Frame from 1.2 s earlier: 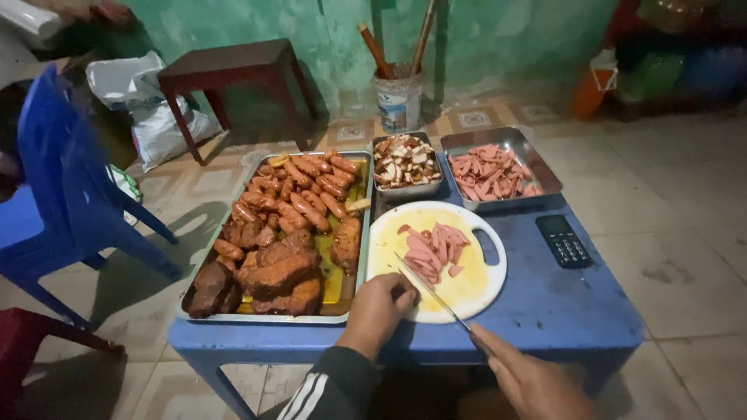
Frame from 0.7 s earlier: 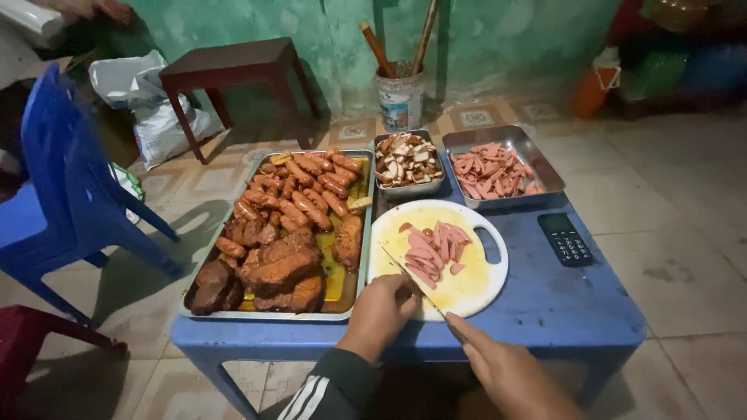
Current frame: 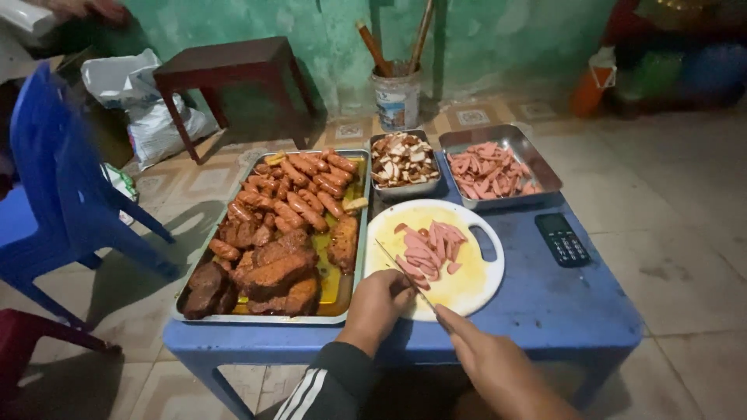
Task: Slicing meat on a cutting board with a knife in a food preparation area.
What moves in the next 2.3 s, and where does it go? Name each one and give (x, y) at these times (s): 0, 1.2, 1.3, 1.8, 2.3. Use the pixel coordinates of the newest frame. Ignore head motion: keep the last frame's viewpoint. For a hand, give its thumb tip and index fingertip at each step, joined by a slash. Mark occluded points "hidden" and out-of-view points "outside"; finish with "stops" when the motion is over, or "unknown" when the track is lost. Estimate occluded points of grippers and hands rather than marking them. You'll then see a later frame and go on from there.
kitchen knife: (413, 286) (435, 310) (441, 305) (420, 298) (437, 290)
left hand: (411, 294)/(408, 294) (408, 292)/(403, 292) (406, 293)/(406, 293) (406, 295)/(402, 296) (393, 230)/(392, 226)
right hand: (459, 340)/(438, 311) (488, 373)/(474, 329) (493, 365)/(478, 325) (463, 350)/(444, 317) (495, 349)/(478, 316)

